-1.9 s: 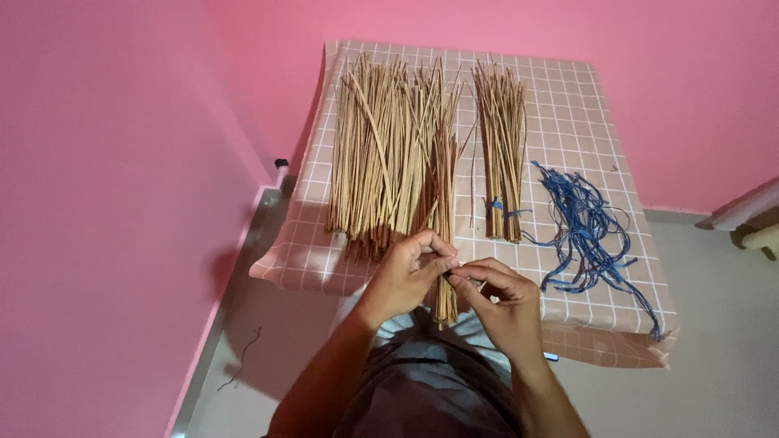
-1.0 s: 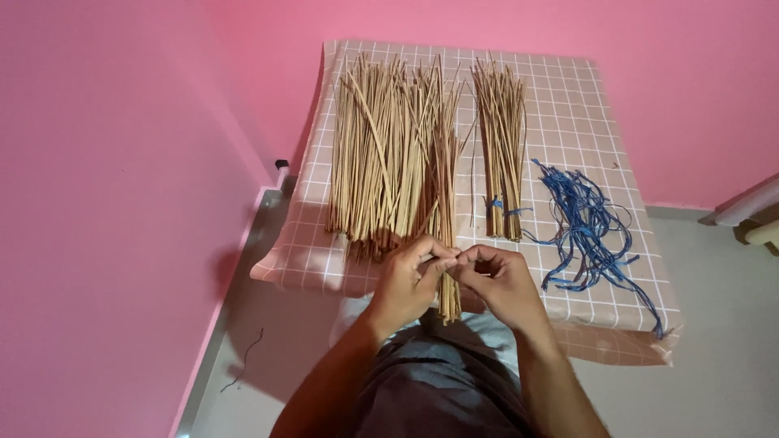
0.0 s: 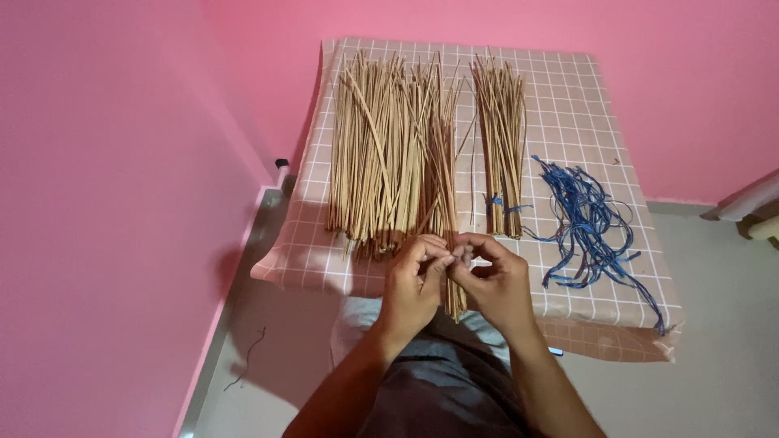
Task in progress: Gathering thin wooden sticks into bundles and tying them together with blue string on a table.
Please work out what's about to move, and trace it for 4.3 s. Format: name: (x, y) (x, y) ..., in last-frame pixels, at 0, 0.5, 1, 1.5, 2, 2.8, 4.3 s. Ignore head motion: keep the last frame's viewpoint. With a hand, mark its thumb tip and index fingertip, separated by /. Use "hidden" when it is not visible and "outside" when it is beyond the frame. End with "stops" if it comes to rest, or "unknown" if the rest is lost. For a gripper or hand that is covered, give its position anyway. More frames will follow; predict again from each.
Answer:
stick bundle tied with blue string: (447, 209) (446, 210) (446, 210) (447, 205) (472, 192) (506, 156) (506, 156)
large handful of thin wooden sticks: (426, 150) (426, 150) (426, 150) (426, 150) (426, 150) (426, 150) (457, 143)
left hand: (446, 259)/(444, 257) (449, 260)/(444, 260) (444, 260)/(439, 260) (442, 262)/(439, 262) (437, 266)/(432, 252) (436, 274)/(433, 267) (438, 277)/(438, 273)
right hand: (452, 261)/(455, 240) (450, 270)/(442, 259) (456, 265)/(452, 265) (466, 258)/(462, 253) (493, 266)/(489, 230) (440, 186)/(464, 198) (452, 157)/(457, 158)

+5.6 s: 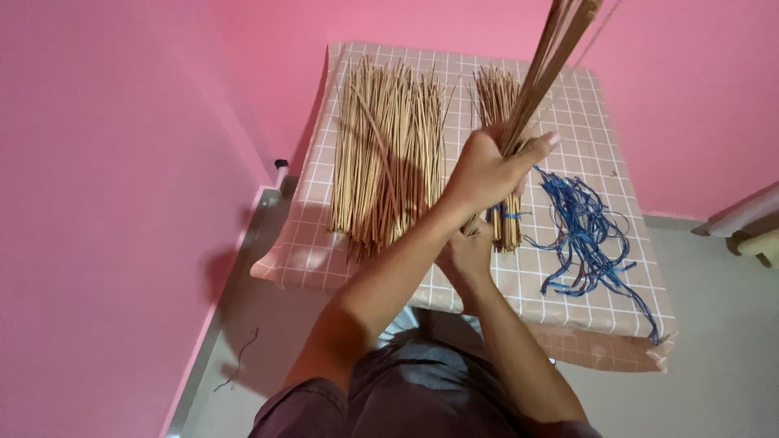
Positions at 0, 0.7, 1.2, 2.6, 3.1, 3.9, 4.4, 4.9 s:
large handful of thin wooden sticks: (528, 103) (471, 121) (415, 124) (447, 136) (435, 134) (436, 135) (440, 136) (432, 137)
left hand: (554, 137)/(526, 164) (483, 231)/(475, 219) (440, 204)/(428, 205) (452, 232)/(445, 220) (442, 227)/(442, 231) (442, 228)/(444, 233) (447, 228)/(451, 223) (443, 229)/(445, 235)
right hand: (440, 221)/(441, 230) (455, 255)/(450, 250) (476, 238)/(474, 232) (463, 217)/(456, 220) (495, 202)/(477, 209) (489, 204)/(476, 209) (465, 212)/(456, 218) (487, 208)/(474, 213)

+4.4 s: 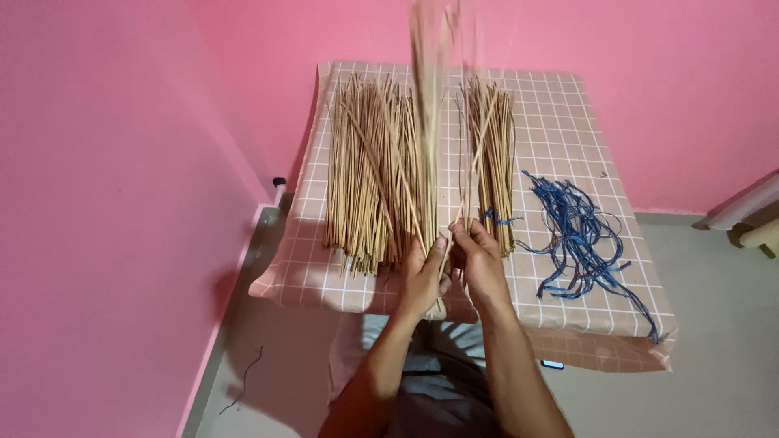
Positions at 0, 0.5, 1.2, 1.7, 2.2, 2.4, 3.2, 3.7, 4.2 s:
large handful of thin wooden sticks: (428, 152) (422, 154) (414, 158) (430, 155) (421, 155) (421, 155) (424, 156) (489, 150) (492, 148)
left hand: (441, 240)/(445, 235) (438, 241)/(440, 247) (432, 237)/(441, 245) (445, 249)/(435, 237) (434, 239)/(442, 241) (439, 244)/(442, 248) (433, 244)/(438, 244) (440, 247)/(430, 228) (443, 248)/(439, 234)
right hand: (458, 224)/(449, 230) (479, 219)/(467, 224) (475, 218)/(464, 223) (452, 226)/(446, 233) (480, 217)/(470, 228) (475, 217)/(464, 233) (479, 217)/(470, 227) (450, 230)/(443, 235) (452, 228)/(445, 231)

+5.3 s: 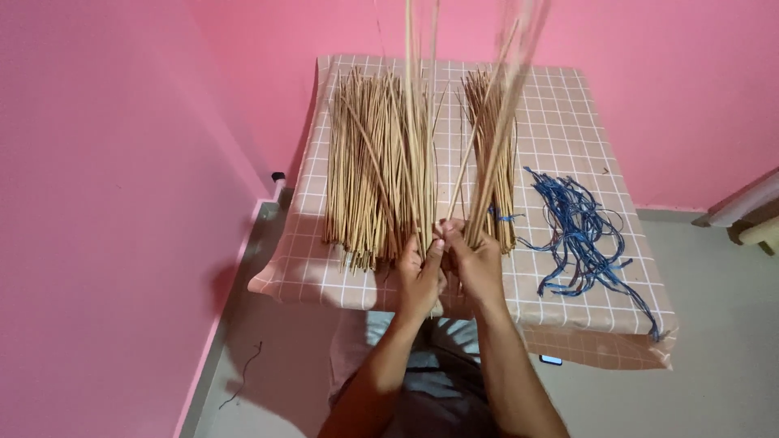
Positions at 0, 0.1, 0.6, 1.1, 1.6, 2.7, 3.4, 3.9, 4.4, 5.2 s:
large handful of thin wooden sticks: (497, 144) (488, 143) (514, 135) (513, 134) (548, 142) (518, 139) (510, 142) (518, 133) (498, 137) (495, 134)
left hand: (439, 243)/(438, 232) (435, 243)/(443, 240) (438, 243)/(438, 240) (426, 236)/(430, 229) (418, 235)/(426, 241) (421, 239)/(433, 240) (432, 245)/(436, 238) (442, 249)/(432, 238) (432, 244)/(431, 238) (435, 247)/(438, 248)
right hand: (454, 224)/(443, 229) (452, 227)/(443, 235) (471, 218)/(457, 230) (471, 208)/(459, 219) (464, 220)/(460, 229) (459, 230)/(456, 242) (456, 230)/(451, 234) (478, 217)/(465, 237) (464, 220)/(454, 237) (445, 231)/(440, 233)

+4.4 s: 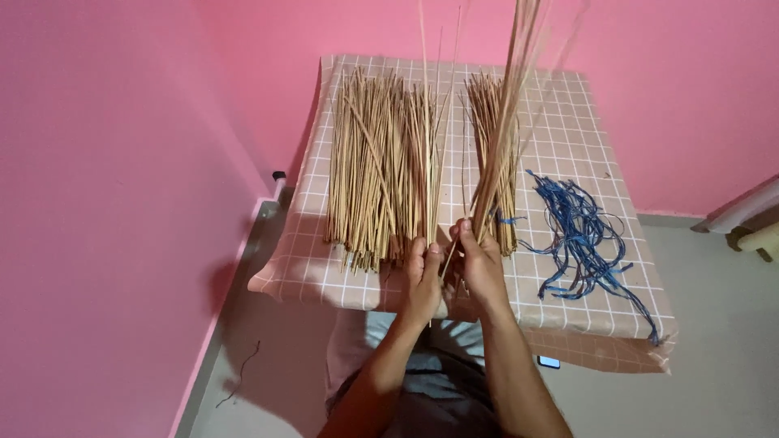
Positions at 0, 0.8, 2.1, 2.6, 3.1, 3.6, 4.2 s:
large handful of thin wooden sticks: (502, 140) (498, 137) (520, 135) (506, 138) (548, 137) (511, 137) (598, 136)
left hand: (433, 246)/(433, 240) (437, 248)/(439, 250) (430, 243)/(440, 252) (445, 254)/(449, 252) (437, 250)/(449, 255) (448, 258)/(456, 250) (433, 213)/(415, 208)
right hand: (466, 222)/(455, 239) (447, 233)/(441, 235) (472, 218)/(461, 232) (449, 234)/(445, 233) (482, 216)/(471, 235) (456, 228)/(451, 233) (468, 237)/(469, 242)

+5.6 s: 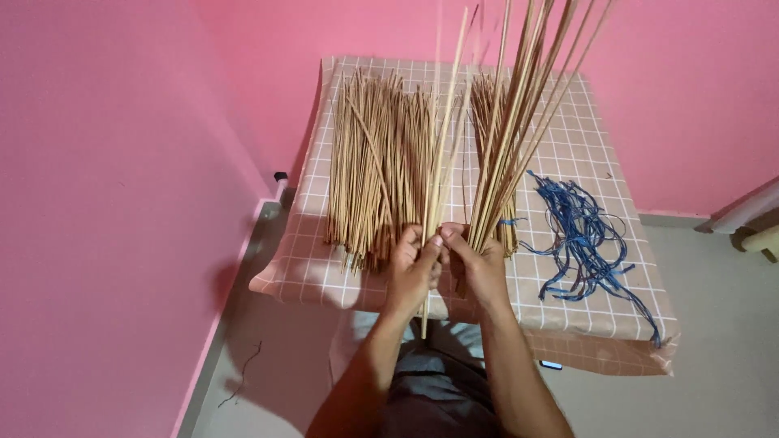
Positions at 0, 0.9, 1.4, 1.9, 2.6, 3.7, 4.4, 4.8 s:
large handful of thin wooden sticks: (511, 136) (554, 134) (509, 136) (514, 135) (511, 136) (549, 134) (511, 133) (568, 113)
small handful of thin wooden sticks: (438, 176) (439, 183) (448, 190) (441, 184) (431, 191) (434, 183) hidden hidden
left hand: (438, 238)/(439, 236) (435, 246)/(435, 241) (440, 245)/(444, 251) (438, 244)/(447, 250) (438, 251)/(444, 251) (435, 250)/(437, 260) (428, 240)/(436, 249) (400, 205)/(376, 193)
right hand: (450, 232)/(444, 229) (480, 221)/(469, 236) (457, 229)/(450, 239) (466, 224)/(456, 235) (461, 226)/(455, 233) (481, 218)/(472, 233) (469, 217)/(460, 227) (486, 194)/(480, 219)

